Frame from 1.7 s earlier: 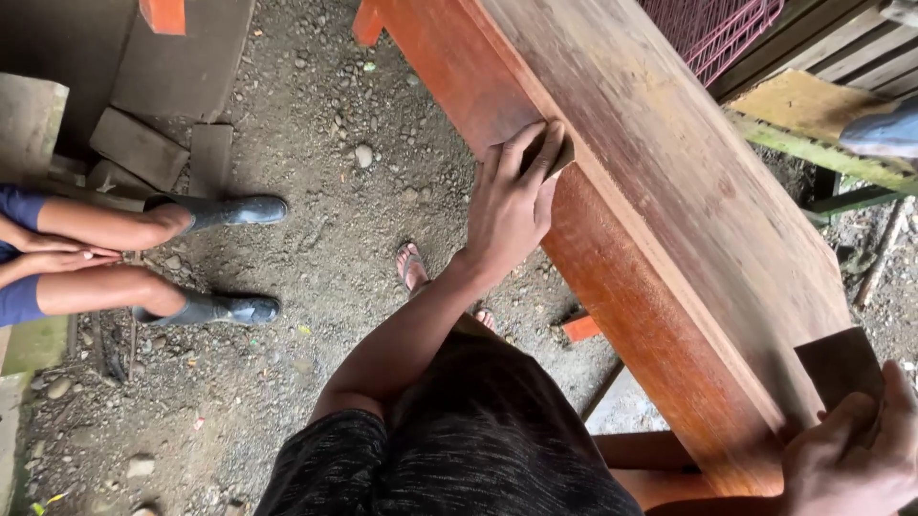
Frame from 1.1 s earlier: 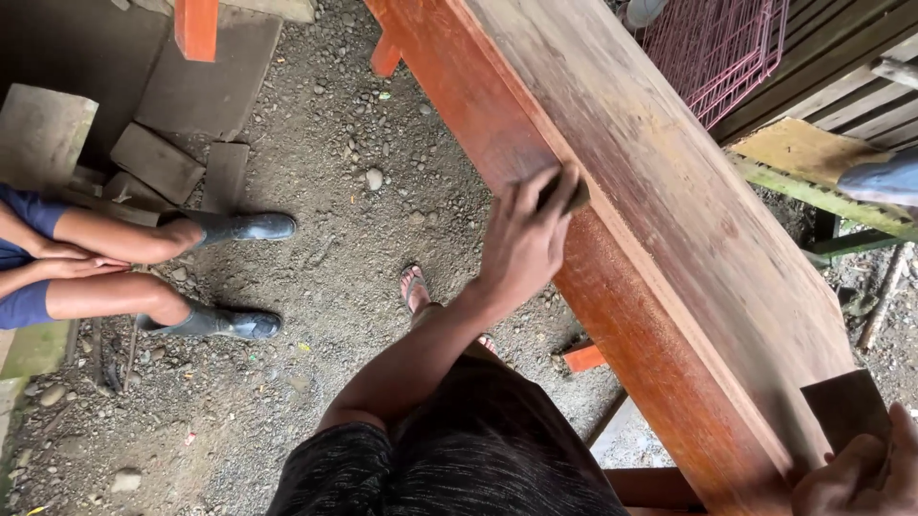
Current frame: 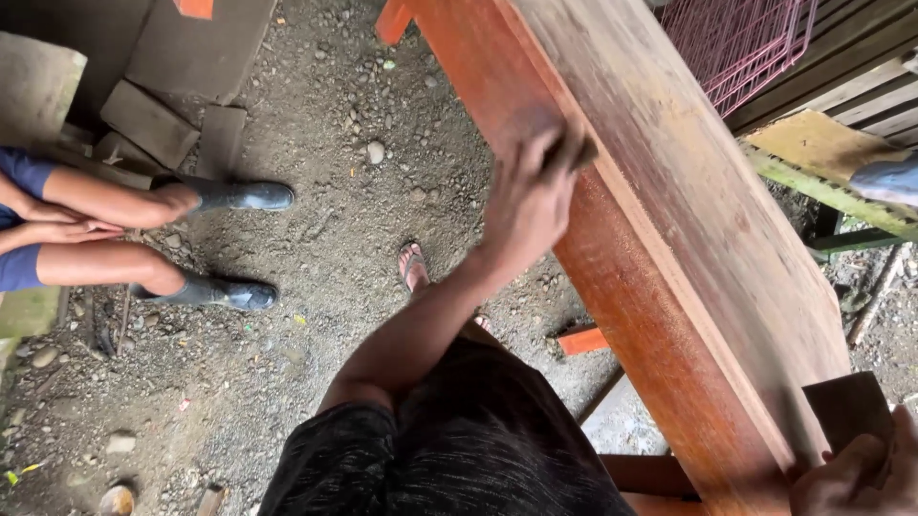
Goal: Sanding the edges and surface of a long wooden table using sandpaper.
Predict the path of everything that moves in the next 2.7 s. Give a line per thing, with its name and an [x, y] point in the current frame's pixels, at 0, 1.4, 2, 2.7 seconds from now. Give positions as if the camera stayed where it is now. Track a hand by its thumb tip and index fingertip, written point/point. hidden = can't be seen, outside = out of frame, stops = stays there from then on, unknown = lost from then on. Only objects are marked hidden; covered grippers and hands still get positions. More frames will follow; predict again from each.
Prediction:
folded sandpaper piece: [572, 152] [593, 178] [612, 224] [615, 235]
left hand: [576, 180]/[583, 136] [596, 209]/[602, 162] [598, 235]/[613, 186] [628, 257]/[620, 198]

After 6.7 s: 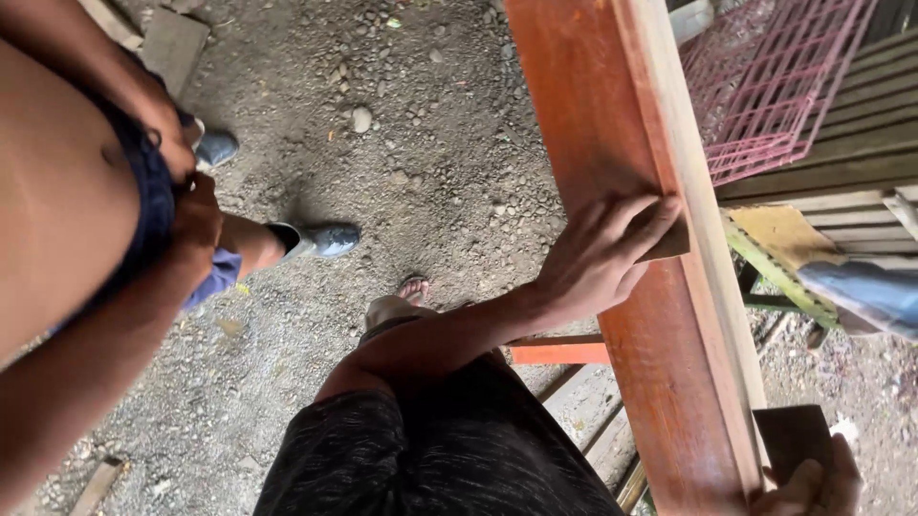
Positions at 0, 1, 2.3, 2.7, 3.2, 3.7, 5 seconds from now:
folded sandpaper piece: [664, 235] [658, 206] [648, 189] [669, 235] [666, 267] [644, 205] [670, 250]
left hand: [642, 244]/[675, 199] [638, 218]/[669, 173] [632, 205]/[658, 158] [637, 245]/[675, 208] [633, 277]/[679, 243] [630, 218]/[664, 177] [673, 286]/[688, 212]

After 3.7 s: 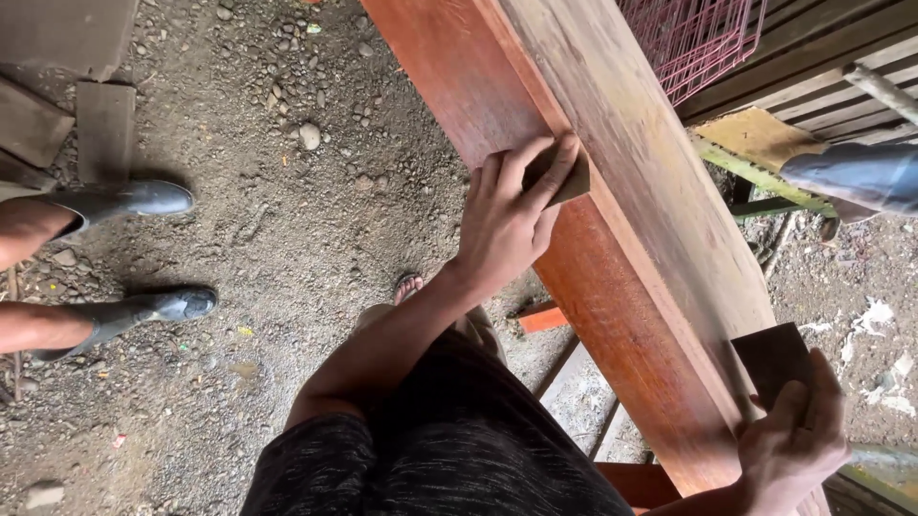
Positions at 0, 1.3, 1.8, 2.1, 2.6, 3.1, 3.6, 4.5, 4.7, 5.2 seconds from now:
folded sandpaper piece: [565, 175] [596, 219] [577, 203] [568, 200] [581, 213] [572, 199] [549, 145] [589, 228] [588, 219] [603, 244]
left hand: [559, 189]/[572, 143] [613, 252]/[596, 178] [548, 215]/[593, 171] [541, 208]/[596, 167] [580, 215]/[592, 184] [581, 204]/[594, 170] [550, 160]/[556, 121] [596, 237]/[606, 201] [576, 226]/[602, 188] [582, 235]/[617, 219]

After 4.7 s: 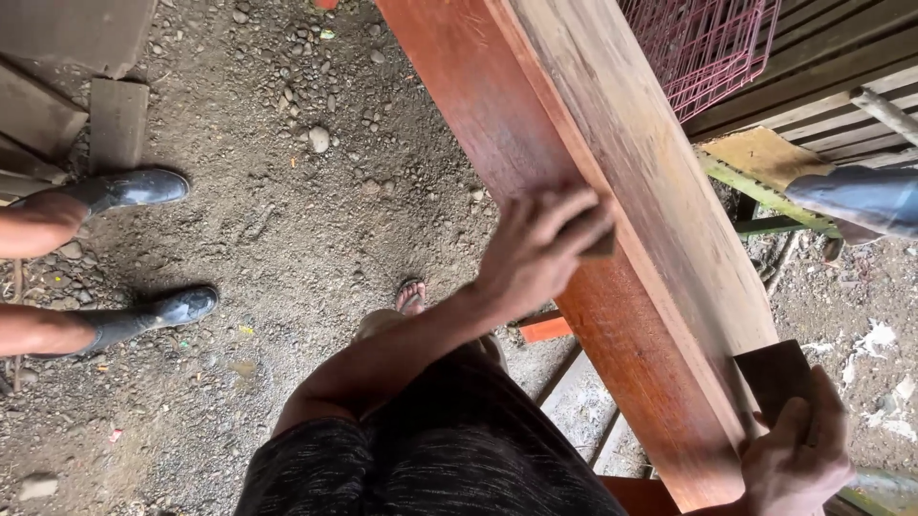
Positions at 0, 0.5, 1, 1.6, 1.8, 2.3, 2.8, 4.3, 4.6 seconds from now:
folded sandpaper piece: [594, 235] [608, 260] [586, 200] [594, 229] [620, 289] [599, 240] [587, 219] [611, 271] [606, 270]
left hand: [582, 241]/[609, 205] [587, 250]/[622, 236] [577, 210]/[590, 170] [583, 237]/[607, 207] [620, 291]/[637, 263] [611, 242]/[617, 217] [582, 220]/[600, 187] [615, 287]/[623, 248] [624, 307]/[629, 245]

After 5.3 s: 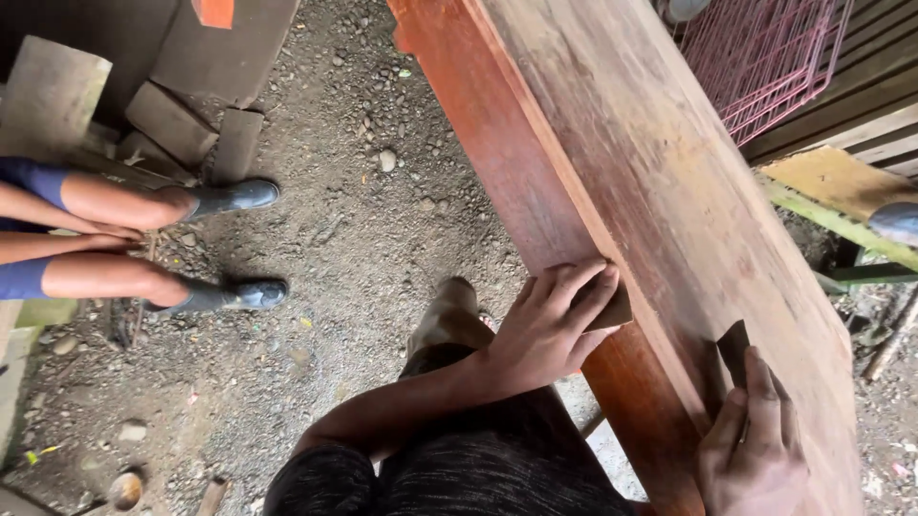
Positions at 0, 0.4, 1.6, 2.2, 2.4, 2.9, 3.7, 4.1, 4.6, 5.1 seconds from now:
folded sandpaper piece: [607, 302] [600, 264] [589, 254] [600, 311] [348, 240] [446, 239] [589, 252] [610, 291] [589, 234] [605, 261]
left hand: [615, 318]/[612, 268] [606, 288]/[607, 243] [576, 272]/[589, 232] [594, 319]/[604, 296] [290, 298]/[289, 278] [343, 296]/[352, 296] [567, 258]/[593, 230] [599, 284]/[614, 257] [574, 256]/[595, 226] [581, 263]/[601, 238]
right hand: [746, 390]/[752, 354] [742, 395]/[750, 354] [732, 386]/[740, 350] [735, 386]/[746, 347] [742, 390]/[749, 354] [764, 405]/[779, 365] [750, 398]/[761, 361] [746, 396]/[755, 359] stops

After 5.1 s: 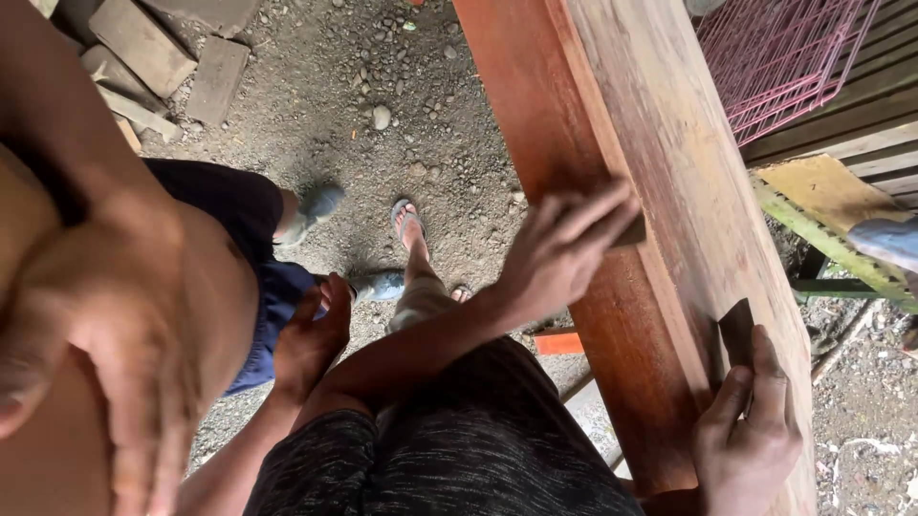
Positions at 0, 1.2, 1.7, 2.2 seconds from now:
folded sandpaper piece: [625, 225] [617, 242] [626, 255] [604, 191]
left hand: [598, 227]/[629, 198] [586, 247]/[623, 213] [592, 252]/[629, 223] [576, 210]/[605, 179]

